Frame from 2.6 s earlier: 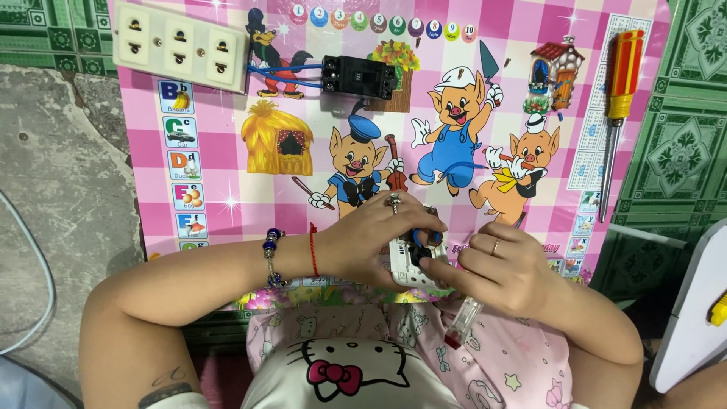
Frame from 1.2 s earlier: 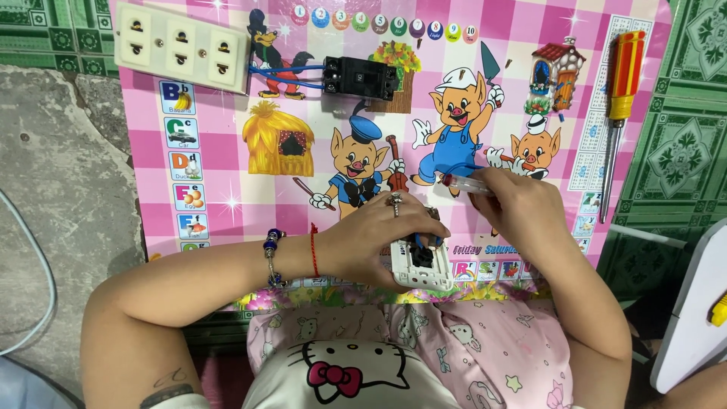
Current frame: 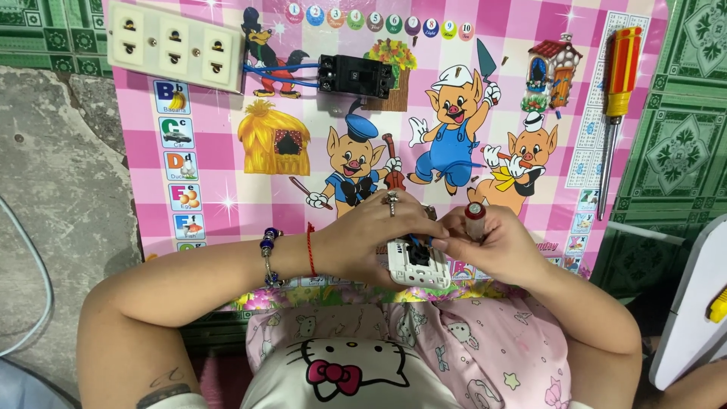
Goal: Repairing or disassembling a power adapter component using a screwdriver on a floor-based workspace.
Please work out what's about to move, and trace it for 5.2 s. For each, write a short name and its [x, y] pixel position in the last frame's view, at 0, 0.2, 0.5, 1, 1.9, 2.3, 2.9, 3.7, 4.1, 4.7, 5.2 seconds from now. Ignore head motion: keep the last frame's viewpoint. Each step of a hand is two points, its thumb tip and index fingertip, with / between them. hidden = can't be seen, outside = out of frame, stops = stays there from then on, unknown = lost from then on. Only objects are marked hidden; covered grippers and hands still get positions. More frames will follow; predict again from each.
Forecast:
white socket plate with blue wires: [418, 258] [418, 258] [419, 256] [421, 253] [419, 248] [419, 250] [416, 250] [392, 286] [388, 291] [363, 287] [366, 302]
clear tester screwdriver with red cap: [475, 225] [474, 226] [475, 229] [478, 228] [557, 170] [525, 188] [485, 198] [429, 246] [421, 253] [401, 257] [398, 261]
left hand: [417, 275]/[447, 230] [415, 276]/[444, 232] [418, 276]/[443, 222] [423, 275]/[438, 224] [408, 271]/[433, 217] [411, 274]/[434, 224] [418, 268]/[434, 220] [398, 318]/[399, 259] [392, 313]/[389, 265] [363, 322]/[353, 257] [375, 326]/[364, 273]
right hand: [438, 244]/[447, 245] [436, 245]/[448, 248] [436, 253]/[459, 256] [448, 237]/[438, 233] [550, 166]/[556, 176] [514, 196]/[512, 172] [479, 193]/[476, 183] [420, 235]/[431, 230] [412, 245]/[421, 236] [400, 247]/[400, 241] [398, 250]/[395, 242]

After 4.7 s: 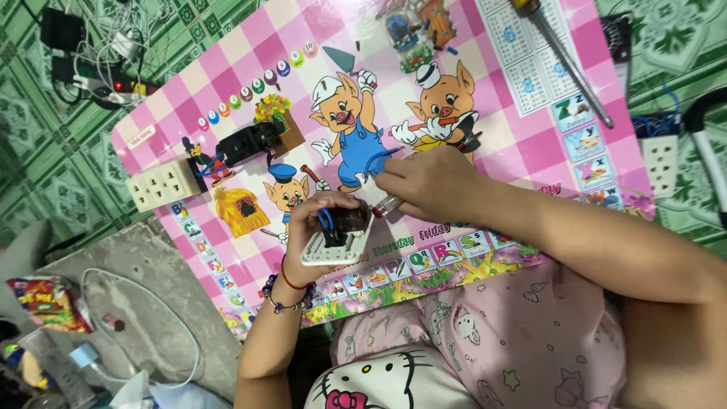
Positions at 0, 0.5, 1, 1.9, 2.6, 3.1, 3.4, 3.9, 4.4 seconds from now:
white socket plate with blue wires: [337, 235] [335, 250] [332, 250] [344, 241] [357, 217] [347, 197] [324, 178] [310, 158] [313, 162]
clear tester screwdriver with red cap: [392, 202] [388, 207] [383, 205] [394, 198] [415, 183] [393, 166] [395, 155] [388, 144] [394, 136]
left hand: [337, 269]/[327, 206] [350, 273]/[330, 221] [344, 263]/[326, 219] [342, 254]/[338, 213] [337, 221]/[354, 187] [320, 198]/[342, 169] [291, 161]/[321, 139] [274, 137]/[307, 119] [276, 134]/[312, 120]
right hand: [391, 192]/[390, 185] [388, 196]/[383, 187] [386, 192]/[380, 183] [401, 187]/[392, 172] [427, 161]/[425, 152] [414, 140]/[410, 140] [416, 134]/[408, 131] [416, 134]/[402, 126] [414, 127]/[408, 122]

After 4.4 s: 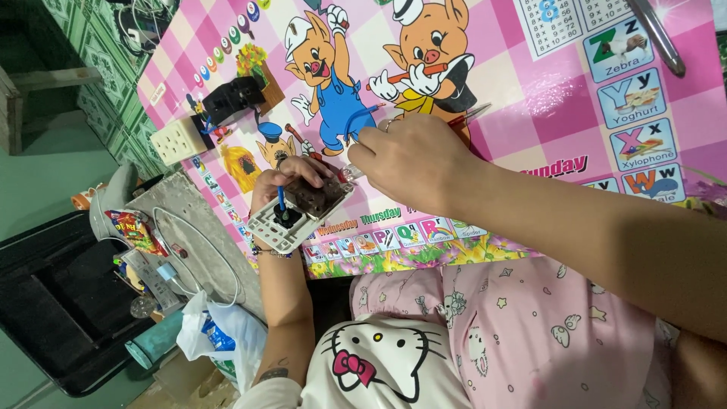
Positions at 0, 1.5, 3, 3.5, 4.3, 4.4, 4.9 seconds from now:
white socket plate with blue wires: [298, 210] [343, 218] [433, 266] [405, 268] [376, 265] [373, 262] [352, 247]
clear tester screwdriver with red cap: [354, 172] [400, 182] [522, 247] [463, 259] [397, 272] [401, 268] [395, 249]
left hand: [266, 196]/[281, 180] [357, 243]/[344, 179] [448, 292]/[440, 227] [421, 289]/[410, 230] [391, 282]/[376, 232] [389, 279]/[373, 230] [369, 263]/[348, 215]
right hand: [372, 157]/[367, 155] [395, 175]/[396, 165] [492, 261]/[497, 252] [440, 263]/[438, 259] [384, 265]/[378, 265] [386, 259]/[381, 260] [373, 242]/[373, 237]

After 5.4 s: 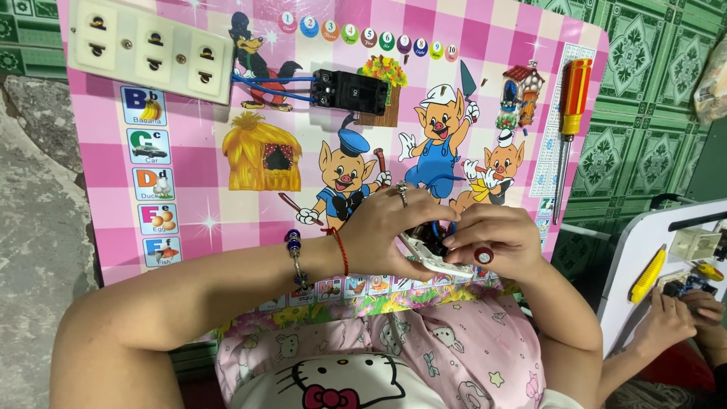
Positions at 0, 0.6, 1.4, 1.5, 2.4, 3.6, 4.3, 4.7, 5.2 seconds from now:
white socket plate with blue wires: [434, 250] [439, 243] [440, 254] [441, 253] [452, 248] [447, 247] [454, 249] stops
clear tester screwdriver with red cap: [485, 253] [485, 243] [502, 249] [504, 246] [719, 231] [612, 284] [600, 288] [587, 297] [581, 299]
left hand: [438, 267]/[458, 217] [444, 261]/[463, 206] [449, 273]/[460, 215] [450, 273]/[460, 214] [460, 265]/[465, 210] [459, 268]/[466, 204] [459, 265]/[462, 211] [458, 265]/[462, 214] [461, 267]/[470, 210]
right hand: [444, 253]/[448, 245] [453, 241]/[460, 236] [458, 253]/[463, 252] [457, 251]/[463, 248] outside [526, 264]/[561, 272] [510, 276]/[521, 260] [501, 275]/[521, 259] [496, 265]/[511, 259]

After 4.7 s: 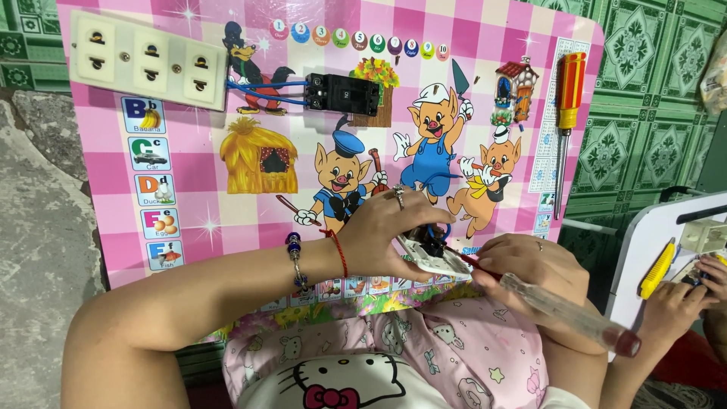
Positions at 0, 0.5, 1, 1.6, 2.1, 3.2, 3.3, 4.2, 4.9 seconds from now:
white socket plate with blue wires: [433, 251] [432, 251] [432, 250] [430, 248] [431, 253] [429, 263] [429, 259] [432, 266] [429, 259]
clear tester screwdriver with red cap: [540, 299] [536, 300] [536, 306] [537, 300] [558, 295] [538, 323] [534, 327] [631, 198] [549, 35]
left hand: [431, 266]/[447, 221] [435, 267]/[454, 218] [435, 266]/[453, 216] [434, 265]/[452, 215] [432, 271]/[454, 222] [430, 276]/[444, 234] [429, 276]/[444, 230] [427, 281]/[446, 235] [423, 274]/[444, 229]
right hand: [473, 277]/[493, 265] [471, 268]/[486, 264] [470, 270]/[485, 263] [473, 269]/[487, 261] [500, 279]/[496, 271] [468, 298]/[485, 286] [465, 292]/[486, 285] [596, 185]/[595, 187] [537, 57]/[544, 27]

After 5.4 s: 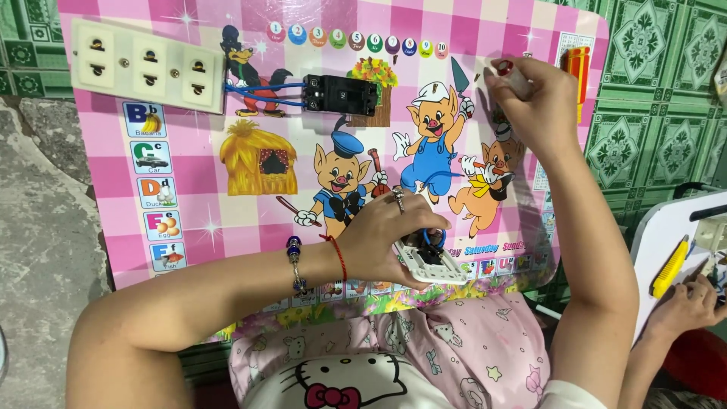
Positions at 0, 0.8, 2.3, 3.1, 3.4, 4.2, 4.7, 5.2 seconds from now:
clear tester screwdriver with red cap: [515, 81] [471, 271] [452, 246] [538, 235] [543, 314] [550, 300] [527, 314] [522, 318]
left hand: [423, 278]/[444, 230] [438, 274]/[451, 220] [438, 272]/[440, 217] [430, 277]/[449, 218] stops
right hand: [492, 79]/[499, 60] [448, 268]/[449, 262] [443, 249]/[442, 249] [507, 230]/[511, 200] [514, 343]/[516, 292] [491, 297]/[515, 273] [480, 305]/[500, 294] [474, 302]/[497, 297]

